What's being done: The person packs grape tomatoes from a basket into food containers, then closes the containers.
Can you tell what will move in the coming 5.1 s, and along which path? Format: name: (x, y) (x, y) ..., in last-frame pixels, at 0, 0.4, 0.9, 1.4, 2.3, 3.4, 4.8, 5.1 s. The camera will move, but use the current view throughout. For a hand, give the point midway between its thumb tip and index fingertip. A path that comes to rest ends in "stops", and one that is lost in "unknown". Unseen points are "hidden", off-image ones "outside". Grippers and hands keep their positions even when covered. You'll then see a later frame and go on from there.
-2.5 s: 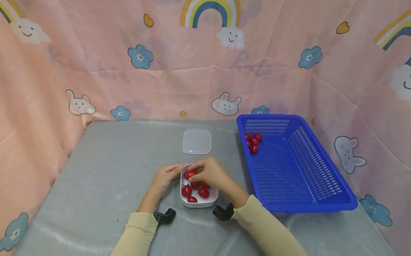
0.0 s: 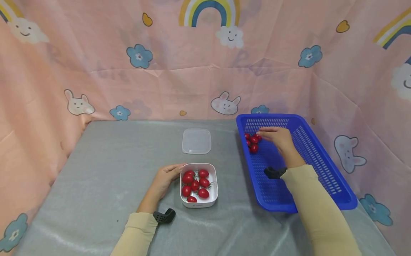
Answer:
red grape tomato: (254, 149) (254, 149) (254, 149) (254, 150) (235, 141) (197, 177) (198, 196) (199, 197)
right hand: (263, 131) (264, 137) (262, 144) (259, 145) (242, 135) (199, 174) (198, 185) (207, 170)

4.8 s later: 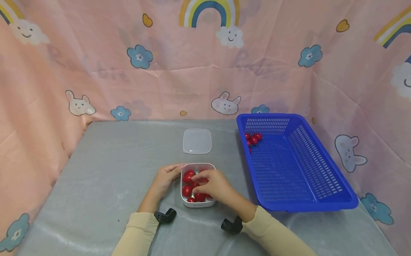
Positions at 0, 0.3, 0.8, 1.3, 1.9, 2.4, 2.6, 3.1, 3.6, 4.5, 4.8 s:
red grape tomato: (250, 150) (250, 150) (250, 150) (250, 150) hidden hidden hidden hidden (252, 150) (245, 133) (230, 140)
right hand: (198, 184) (207, 170) (242, 139) (254, 133) (256, 144) (255, 148) (254, 148) (254, 147) (253, 149) (250, 131) (236, 137)

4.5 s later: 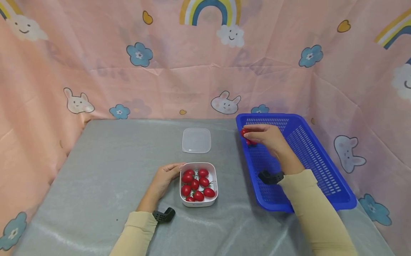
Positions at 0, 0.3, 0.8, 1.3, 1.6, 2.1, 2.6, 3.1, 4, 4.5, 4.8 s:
red grape tomato: (245, 133) (229, 140) (209, 158) (202, 175) (203, 180) (201, 184) stops
right hand: (250, 131) (236, 137) (216, 156) (207, 174) (207, 179) (205, 183) (204, 181) (223, 144) (262, 125) (262, 132) (261, 135)

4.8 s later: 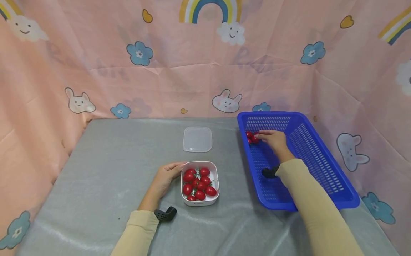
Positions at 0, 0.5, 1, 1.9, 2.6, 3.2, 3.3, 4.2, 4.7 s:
red grape tomato: (256, 139) (255, 139) (254, 134) (236, 130) (210, 144) (203, 152) (202, 154) (198, 172) (198, 172)
right hand: (263, 134) (260, 138) (261, 132) (242, 127) (216, 140) (208, 150) (208, 152) (203, 171) (202, 169)

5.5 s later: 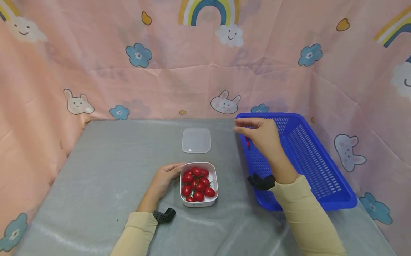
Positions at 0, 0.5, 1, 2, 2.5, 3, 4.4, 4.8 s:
red grape tomato: (249, 144) (249, 144) (249, 144) (250, 143) (249, 123) (217, 144) (192, 183) (191, 188)
right hand: (239, 125) (256, 123) (256, 132) (252, 141) (254, 121) (224, 139) (196, 182) (216, 150)

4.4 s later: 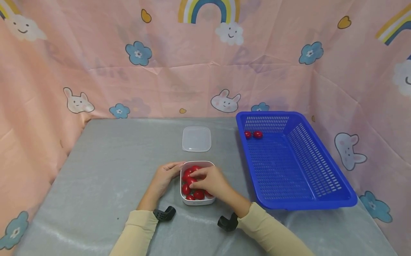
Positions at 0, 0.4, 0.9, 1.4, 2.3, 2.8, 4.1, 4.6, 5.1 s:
red grape tomato: (258, 134) (258, 134) (258, 134) (258, 134) (258, 134) (257, 135) (224, 121) (207, 137) (196, 160)
right hand: (196, 180) (216, 149) (252, 120) (265, 120) (266, 128) (263, 133) (231, 119) (213, 137) (201, 159)

